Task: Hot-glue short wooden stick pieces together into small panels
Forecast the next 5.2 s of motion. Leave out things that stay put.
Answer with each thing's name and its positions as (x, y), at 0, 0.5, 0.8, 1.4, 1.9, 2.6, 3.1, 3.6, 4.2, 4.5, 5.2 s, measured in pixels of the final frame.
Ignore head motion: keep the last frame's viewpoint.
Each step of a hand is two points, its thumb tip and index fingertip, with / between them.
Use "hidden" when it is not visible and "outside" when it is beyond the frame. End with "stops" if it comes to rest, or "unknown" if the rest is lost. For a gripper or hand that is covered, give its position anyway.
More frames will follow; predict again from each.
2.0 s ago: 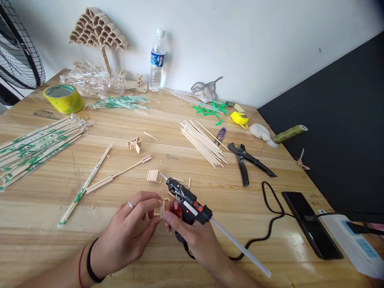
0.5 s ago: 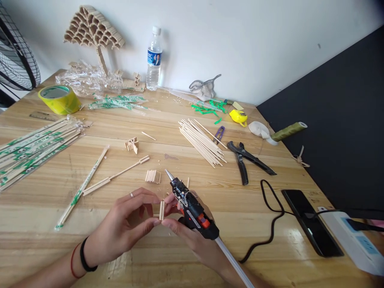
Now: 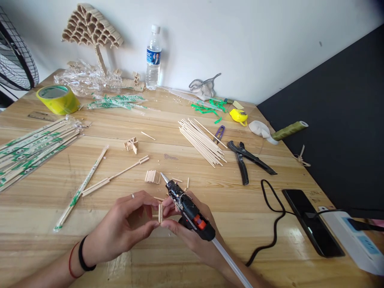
black hot glue gun: (188, 210) (188, 208) (187, 209) (184, 212) (185, 207) (183, 205) (182, 206) (177, 205) stops
narrow panel of short wooden sticks: (160, 213) (161, 212) (160, 213) (158, 214) (158, 221) (161, 223) (160, 219) stops
left hand: (160, 220)/(166, 210) (161, 222)/(167, 206) (159, 221)/(169, 209) (160, 223)/(156, 215) (156, 231)/(166, 218) (157, 231)/(165, 221) (157, 228)/(165, 213) (156, 226)/(164, 214) stops
right hand: (161, 222)/(164, 205) (162, 221)/(167, 206) (161, 224)/(165, 206) (162, 222)/(168, 213) (166, 214)/(168, 211) (166, 211)/(171, 214) (168, 210)/(173, 214) (167, 209)/(173, 216) stops

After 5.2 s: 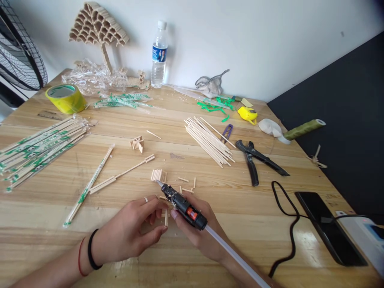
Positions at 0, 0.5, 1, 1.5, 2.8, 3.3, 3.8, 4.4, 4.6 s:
left hand: (162, 225)/(170, 216) (163, 224)/(169, 217) (164, 226)/(167, 221) (164, 226)/(164, 225) stops

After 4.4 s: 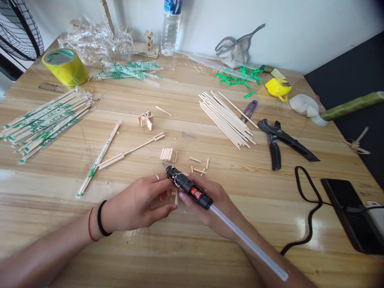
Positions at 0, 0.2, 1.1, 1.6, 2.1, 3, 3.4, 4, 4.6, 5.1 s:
black hot glue gun: (188, 187) (189, 188) (190, 187) (190, 188) (186, 186) (210, 174) (210, 180) (203, 183) (205, 185) (206, 185)
narrow panel of short wooden sticks: (176, 198) (177, 198) (176, 198) (176, 199) (176, 198) (163, 171) (162, 164) stops
left hand: (176, 204)/(173, 203) (176, 204)/(173, 203) (175, 205)/(171, 203) (176, 205)/(173, 202) (174, 204)/(172, 203) (164, 177)/(163, 165) (164, 169)/(164, 160) stops
right hand: (182, 192)/(185, 196) (182, 193)/(184, 195) (183, 193)/(183, 195) (182, 193)/(180, 193) (183, 193)/(182, 194) (199, 175)/(203, 187) (196, 179)/(194, 188) (191, 187)/(185, 187) (191, 187)/(190, 192) (192, 189)/(191, 195)

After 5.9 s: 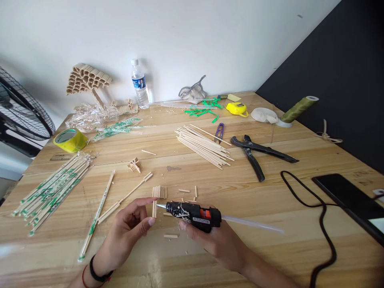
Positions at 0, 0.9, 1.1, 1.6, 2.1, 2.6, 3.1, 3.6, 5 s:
black hot glue gun: (194, 215) (193, 216) (193, 216) (194, 213) (193, 215) (193, 215) (192, 217) (191, 219) (216, 199)
narrow panel of short wooden sticks: (154, 209) (154, 208) (154, 208) (155, 210) (154, 208) (154, 209) (155, 211) (157, 213) (162, 220)
left hand: (155, 214)/(157, 199) (153, 214)/(155, 200) (153, 214)/(156, 200) (155, 215)/(158, 200) (154, 213)/(157, 200) (154, 213)/(157, 202) (155, 214)/(159, 204) (157, 217)/(161, 209) (160, 226)/(163, 214)
right hand: (180, 220)/(188, 231) (183, 221)/(185, 229) (183, 222)/(185, 230) (182, 217)/(184, 228) (179, 218)/(183, 228) (180, 220)/(184, 228) (180, 221)/(186, 234) (179, 224)/(184, 236) (196, 197)/(201, 211)

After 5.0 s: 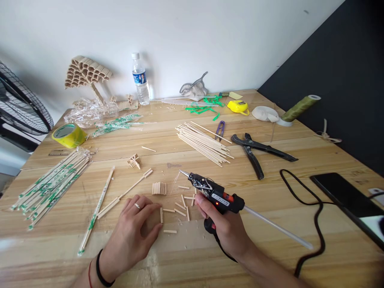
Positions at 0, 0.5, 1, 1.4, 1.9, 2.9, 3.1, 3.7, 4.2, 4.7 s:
black hot glue gun: (216, 195) (218, 194) (216, 194) (215, 194) (213, 195) (211, 196) (210, 195) (209, 196) (205, 197) (202, 201)
narrow panel of short wooden sticks: (161, 215) (161, 214) (161, 214) (161, 214) (161, 214) (161, 214) (161, 214) (161, 214) (161, 215) (155, 204)
left hand: (159, 221)/(163, 209) (151, 210)/(152, 220) (148, 204)/(146, 221) (153, 210)/(147, 224) (138, 197)/(130, 217) (153, 210)/(146, 222) (155, 214)/(148, 228) (159, 219)/(163, 203) (160, 218)/(163, 210) (154, 208)/(153, 197)

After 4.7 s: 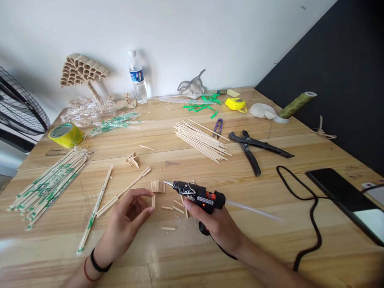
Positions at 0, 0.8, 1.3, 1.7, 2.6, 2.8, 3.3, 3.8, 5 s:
black hot glue gun: (199, 198) (193, 211) (192, 215) (192, 215) (192, 212) (192, 211) (192, 209) (181, 222) (188, 208)
narrow panel of short wooden sticks: (154, 202) (150, 203) (152, 206) (152, 206) (151, 206) (151, 206) (152, 205) (137, 192) (147, 216)
left hand: (153, 206)/(151, 195) (147, 206)/(148, 196) (150, 210)/(151, 199) (150, 210)/(151, 199) (149, 209)/(150, 198) (149, 210)/(149, 199) (150, 210)/(149, 199) (138, 196)/(136, 190) (143, 223)/(142, 218)
right hand: (183, 200)/(193, 212) (179, 220)/(182, 229) (178, 224)/(171, 225) (179, 223)/(177, 230) (179, 219)/(188, 229) (179, 217)/(188, 227) (179, 214)/(190, 226) (182, 221)/(178, 225) (182, 218)/(183, 215)

